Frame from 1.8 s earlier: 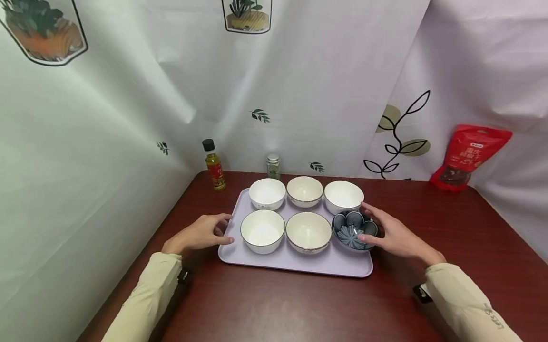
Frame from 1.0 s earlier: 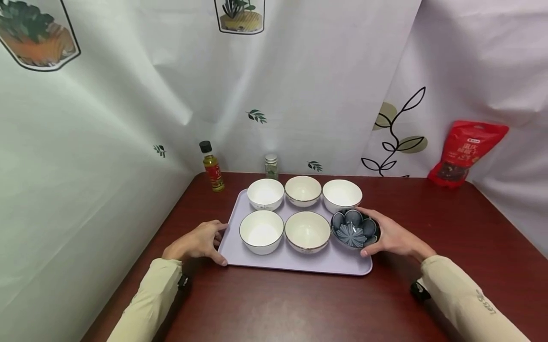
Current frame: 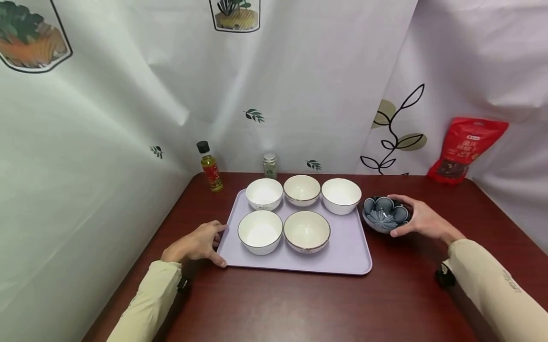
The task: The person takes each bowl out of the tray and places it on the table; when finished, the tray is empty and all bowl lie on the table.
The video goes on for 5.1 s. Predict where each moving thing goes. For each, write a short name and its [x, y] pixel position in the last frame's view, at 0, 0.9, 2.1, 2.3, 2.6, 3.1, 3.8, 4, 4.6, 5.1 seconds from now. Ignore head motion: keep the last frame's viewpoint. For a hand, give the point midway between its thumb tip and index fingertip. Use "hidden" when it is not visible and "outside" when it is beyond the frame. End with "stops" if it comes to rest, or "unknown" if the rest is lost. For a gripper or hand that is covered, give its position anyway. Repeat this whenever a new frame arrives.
blue flower-patterned bowl: [385, 215] [381, 190] stops
white ribbed bowl with dark rim: [341, 196] [341, 196] [341, 196] [341, 196] [341, 196] [340, 196] [340, 200] [340, 200] [338, 204] [345, 206]
right hand: [388, 214] [383, 190] [359, 196] [355, 197] [351, 202] [346, 199] [348, 211] [352, 212] [352, 200] [360, 202]

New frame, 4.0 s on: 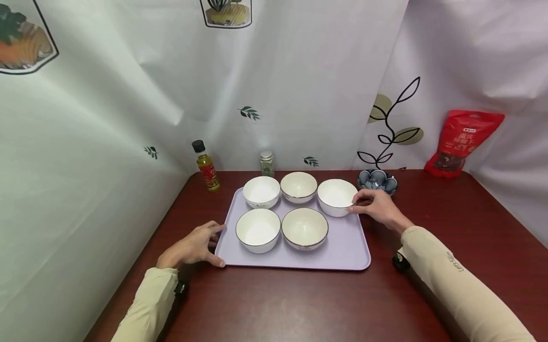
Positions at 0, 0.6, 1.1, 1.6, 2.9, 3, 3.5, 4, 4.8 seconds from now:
white ribbed bowl with dark rim: [337, 197] [335, 201] [342, 203] [390, 224] [422, 194] [422, 194] [419, 189] stops
right hand: [349, 208] [349, 196] [357, 198] [404, 215] [435, 193] [433, 196] [434, 190] unknown

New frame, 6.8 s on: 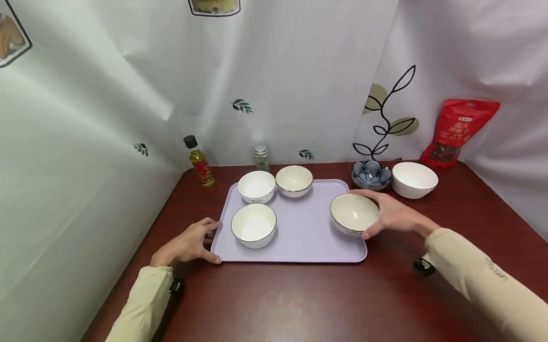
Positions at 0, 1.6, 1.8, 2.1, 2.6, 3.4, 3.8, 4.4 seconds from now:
cream bowl with floral pattern: [355, 215] [465, 188] [463, 185] stops
right hand: [355, 214] [489, 193] [489, 189] [486, 187] [472, 162] [304, 172] [294, 177] [294, 179]

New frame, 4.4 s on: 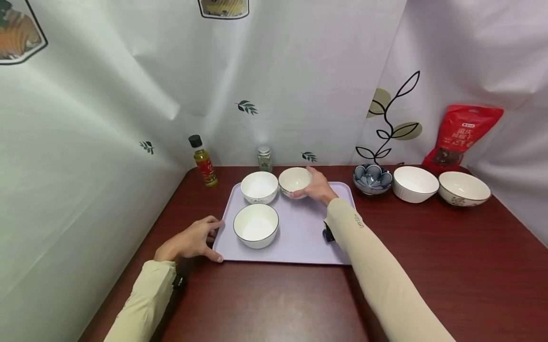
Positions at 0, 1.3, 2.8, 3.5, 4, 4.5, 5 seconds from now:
cream bowl with floral pattern: [295, 182] [358, 209] [489, 222] stops
right hand: [297, 180] [359, 210] [498, 219] [502, 207] [451, 177] [343, 180] [280, 207]

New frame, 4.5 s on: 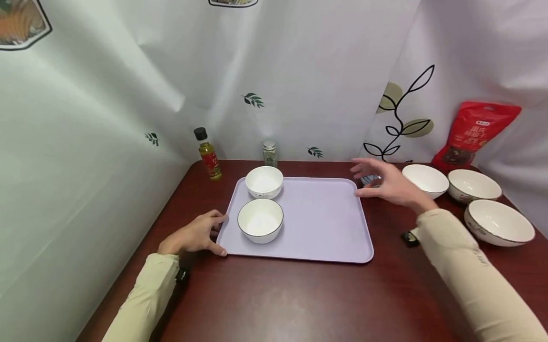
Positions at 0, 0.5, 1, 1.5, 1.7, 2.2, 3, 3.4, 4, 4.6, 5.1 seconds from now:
white ribbed bowl with dark rim: [260, 220] [260, 220] [259, 220] [257, 221] [259, 222] [288, 222] [378, 211] [410, 211] [430, 214] [432, 214] [436, 214]
right hand: [351, 177] [286, 203] [257, 219] [256, 226] [258, 224] [286, 223] [378, 208] [412, 208] [430, 215] [445, 210] [454, 214]

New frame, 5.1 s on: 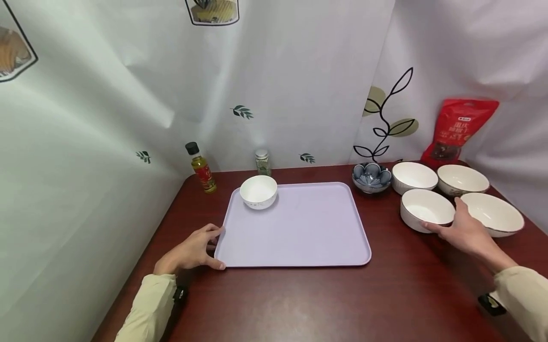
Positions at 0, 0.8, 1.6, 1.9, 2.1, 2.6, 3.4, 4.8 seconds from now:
small white bowl: [259, 192] [259, 192] [257, 191] [257, 191] [256, 191] [262, 191] [266, 192] [366, 210]
right hand: [445, 209] [358, 194] [262, 191] [258, 190] [258, 191] [262, 191] [265, 190] [364, 211]

